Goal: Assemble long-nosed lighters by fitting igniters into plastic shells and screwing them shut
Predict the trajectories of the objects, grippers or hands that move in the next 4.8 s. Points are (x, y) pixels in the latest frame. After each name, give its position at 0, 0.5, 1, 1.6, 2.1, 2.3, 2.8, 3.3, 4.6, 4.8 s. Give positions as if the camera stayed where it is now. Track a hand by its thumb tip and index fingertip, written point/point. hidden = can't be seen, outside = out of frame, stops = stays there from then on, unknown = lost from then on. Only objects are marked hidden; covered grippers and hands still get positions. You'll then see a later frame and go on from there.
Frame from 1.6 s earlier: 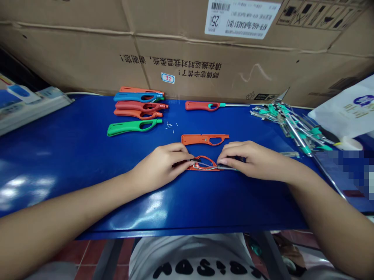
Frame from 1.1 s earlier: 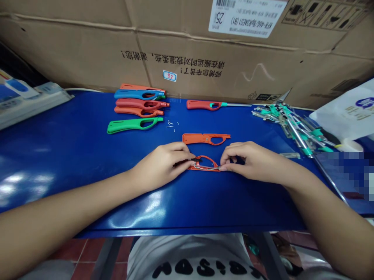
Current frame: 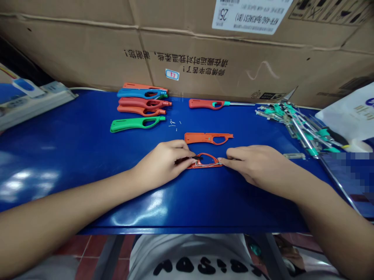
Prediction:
left hand: (195, 161)/(198, 160) (194, 159)/(199, 158) (197, 163)/(202, 161) (197, 163)/(199, 162) (196, 164)/(200, 163) (195, 164)/(201, 161) (195, 165)/(201, 162) stops
right hand: (233, 162)/(220, 164) (227, 170)/(224, 169) (212, 170)/(203, 169) (209, 171)/(201, 170) (210, 171)/(201, 170) (211, 171)/(202, 171) (211, 172)/(201, 172) (210, 171)/(203, 165) (211, 170)/(201, 162) (211, 170)/(201, 161)

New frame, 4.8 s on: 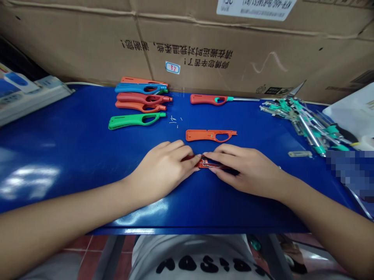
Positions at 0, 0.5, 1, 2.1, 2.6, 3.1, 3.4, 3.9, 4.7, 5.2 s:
left hand: (198, 166)/(198, 160) (198, 167)/(196, 163) (199, 169)/(206, 166) (199, 169)/(209, 169) (198, 168)/(209, 169) (198, 168)/(208, 169) (198, 169)/(208, 171) (198, 169)/(208, 170) (197, 166)/(205, 159) (199, 169)/(205, 159)
right hand: (214, 169)/(204, 159) (217, 171)/(207, 170) (218, 174)/(210, 174) (218, 173)/(210, 173) (218, 173)/(210, 174) (218, 175)/(212, 176) (219, 172)/(212, 175) (226, 165)/(223, 172) (223, 159)/(213, 156) (216, 159)/(215, 161)

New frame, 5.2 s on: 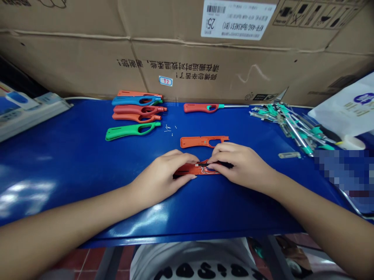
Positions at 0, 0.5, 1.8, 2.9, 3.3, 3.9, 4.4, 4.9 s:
orange lighter shell with wiring: (196, 169) (196, 170) (206, 170) (206, 170) (204, 169) (205, 166) stops
metal nozzle tube with teal collar: hidden hidden (247, 167) (247, 167) (247, 167) (241, 167) (234, 168) hidden
teal plastic trigger: hidden hidden hidden (238, 127) (231, 139) stops
left hand: (194, 175)/(199, 165) (196, 177)/(199, 166) (191, 176)/(206, 167) (191, 176)/(207, 168) (194, 176)/(205, 168) (192, 171)/(204, 162) (193, 172)/(204, 162) (193, 172)/(205, 165)
right hand: (210, 164)/(209, 166) (210, 164)/(208, 167) (249, 120)/(252, 118) (242, 129)/(241, 128) (236, 143)/(238, 145) (234, 172)/(232, 171) (231, 173)/(237, 171) (226, 166)/(229, 170)

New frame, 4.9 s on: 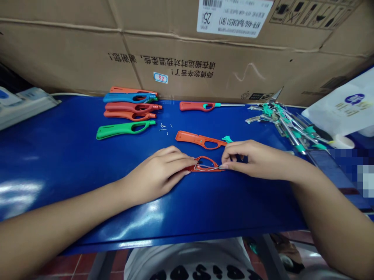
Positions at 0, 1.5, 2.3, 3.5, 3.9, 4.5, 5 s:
orange lighter shell with wiring: (199, 166) (200, 164) (195, 167) (189, 170) stops
teal plastic trigger: (227, 139) (228, 139) (204, 165) (201, 168) stops
right hand: (222, 166)/(225, 169) (233, 143)/(235, 144) (214, 166)/(212, 170) (210, 171)/(210, 175) stops

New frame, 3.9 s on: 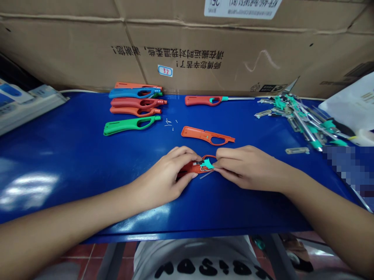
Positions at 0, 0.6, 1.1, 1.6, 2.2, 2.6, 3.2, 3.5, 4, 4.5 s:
orange lighter shell with wiring: (195, 167) (195, 167) (194, 167) (195, 167) (195, 167) (201, 166) (201, 166) (205, 165) (204, 162) (203, 161)
metal nozzle tube with teal collar: (248, 161) (248, 161) (248, 161) (248, 161) (248, 161) (248, 161) (248, 161) (248, 161) (229, 163) (228, 162)
left hand: (195, 172)/(204, 165) (195, 172)/(205, 163) (195, 172)/(204, 166) (195, 172)/(204, 165) (195, 172)/(205, 162) (196, 173)/(210, 164) (191, 175)/(206, 163) (190, 173)/(205, 161) (189, 170)/(206, 158) (189, 167)/(207, 157)
right hand: (217, 169)/(220, 172) (218, 169)/(217, 171) (219, 168)/(220, 172) (223, 167)/(219, 171) (223, 168)/(218, 172) (222, 167)/(218, 172) (213, 165)/(217, 171) (219, 154)/(225, 163) (230, 163)/(234, 166) (228, 164)/(233, 164)

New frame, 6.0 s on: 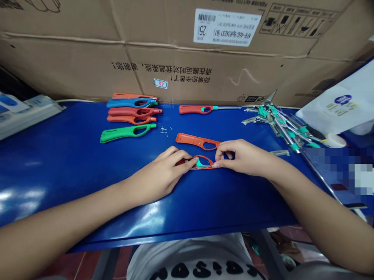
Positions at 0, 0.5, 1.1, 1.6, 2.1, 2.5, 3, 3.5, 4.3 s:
orange lighter shell with wiring: (198, 163) (197, 163) (190, 164) (184, 164) (194, 163) stops
metal nozzle tube with teal collar: hidden (234, 162) (234, 162) (234, 162) (247, 157) (258, 153) hidden hidden hidden
teal plastic trigger: (200, 163) (200, 163) (198, 162) (203, 160) stops
clear gas cartridge: (280, 153) (276, 149) (271, 145) (200, 165) (195, 160) (196, 164) stops
left hand: (186, 171)/(201, 162) (186, 170)/(202, 161) (178, 171)/(184, 162) (196, 180)/(196, 155) (188, 167)/(196, 159) (191, 169)/(199, 162) stops
right hand: (212, 165)/(219, 165) (227, 157)/(223, 155) (273, 148)/(272, 147) (206, 169)/(198, 167) (211, 163)/(209, 160) (210, 165)/(209, 167) (211, 168)/(211, 168) stops

